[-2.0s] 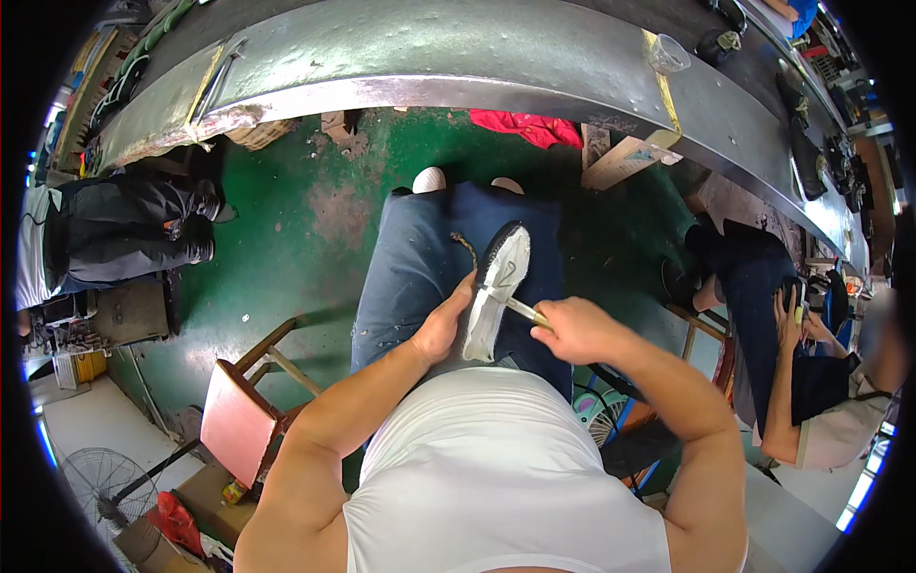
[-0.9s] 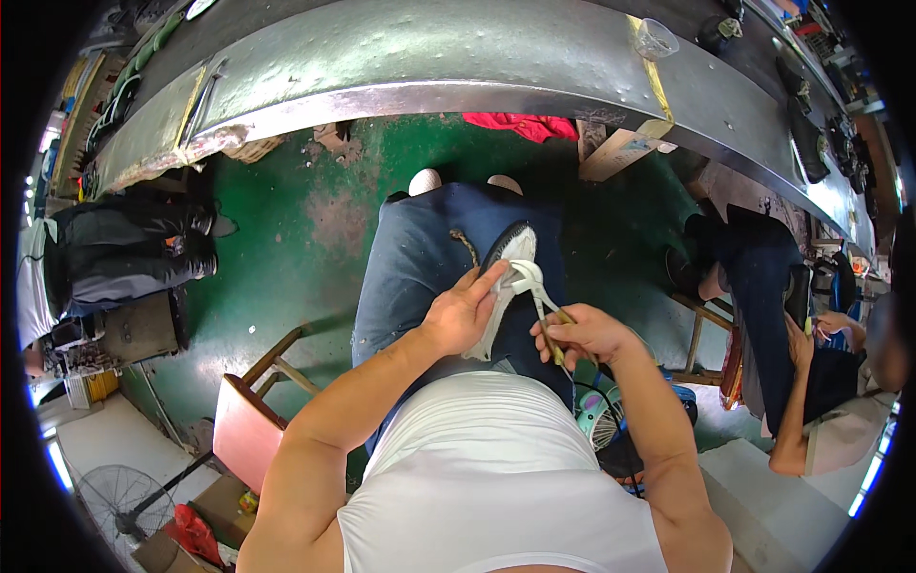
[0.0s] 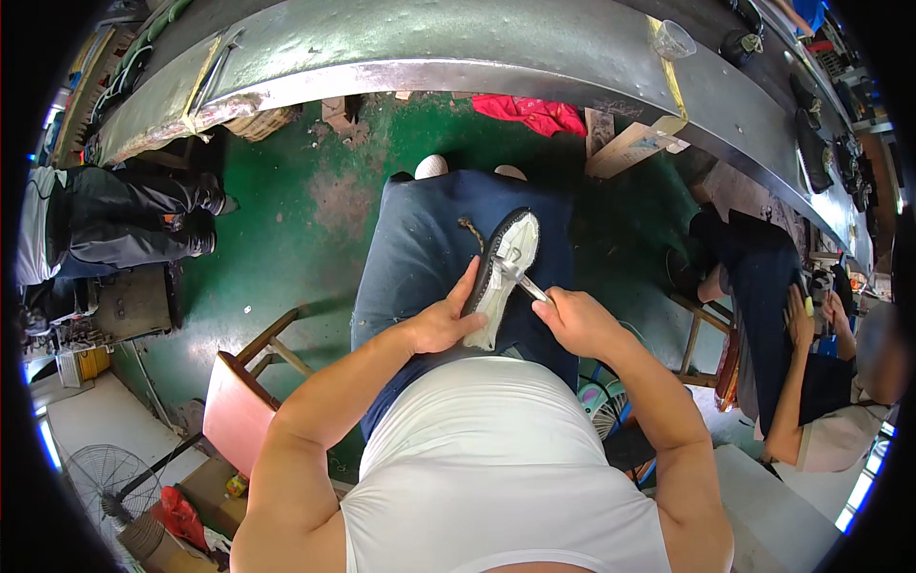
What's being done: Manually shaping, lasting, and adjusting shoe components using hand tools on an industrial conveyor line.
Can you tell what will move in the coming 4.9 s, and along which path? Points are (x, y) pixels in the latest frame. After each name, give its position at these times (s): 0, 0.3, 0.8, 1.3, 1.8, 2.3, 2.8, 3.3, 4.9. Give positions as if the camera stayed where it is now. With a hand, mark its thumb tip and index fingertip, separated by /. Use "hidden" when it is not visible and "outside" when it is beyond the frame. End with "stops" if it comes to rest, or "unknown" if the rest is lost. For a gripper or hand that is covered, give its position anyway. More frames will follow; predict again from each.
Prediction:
black shoe on green last: (501, 278) (497, 270) (481, 249) (490, 252) (488, 249) (490, 245) (495, 259) (481, 248) (508, 252)
metal lasting pliers: (532, 289) (538, 289) (548, 304) (557, 302) (561, 305) (511, 348) stops
left hand: (487, 318)/(475, 259) (476, 298)/(480, 258) (451, 226)/(497, 235) (449, 220)/(505, 232) (451, 219)/(503, 228) (452, 212)/(505, 225) (457, 209)/(485, 211) (455, 194)/(478, 209) (523, 302)/(512, 205)
right hand: (534, 305)/(549, 310) (540, 315)/(541, 323) (548, 320)/(558, 330) (561, 317)/(556, 328) (553, 334)/(541, 318) (529, 354)/(540, 308) (487, 310)/(493, 231) (465, 281)/(497, 219) (533, 214)/(480, 240)

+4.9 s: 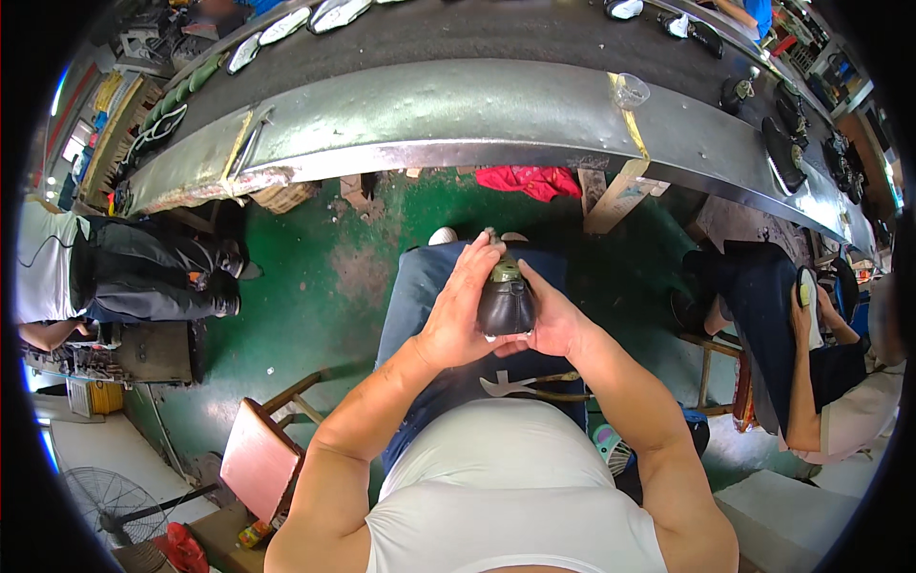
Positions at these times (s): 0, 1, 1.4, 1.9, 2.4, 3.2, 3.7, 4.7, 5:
black shoe on green last: (505, 294) (475, 301) (477, 313) (503, 319) (497, 309) (494, 291) (495, 311) (495, 262) (413, 158)
left hand: (521, 334)/(500, 250) (434, 273)/(472, 273) (439, 288)/(472, 293) (426, 306)/(466, 280) (465, 290)/(471, 259) (464, 266)/(484, 258) (471, 277)/(487, 281) (498, 322)/(483, 276) (433, 224)/(408, 182)
right hand: (525, 262)/(483, 289) (488, 359)/(502, 298) (494, 366)/(503, 311) (542, 276)/(503, 288) (513, 248)/(481, 270) (513, 241)/(503, 244) (509, 277)/(483, 288) (517, 287)/(508, 279) (516, 340)/(523, 313)

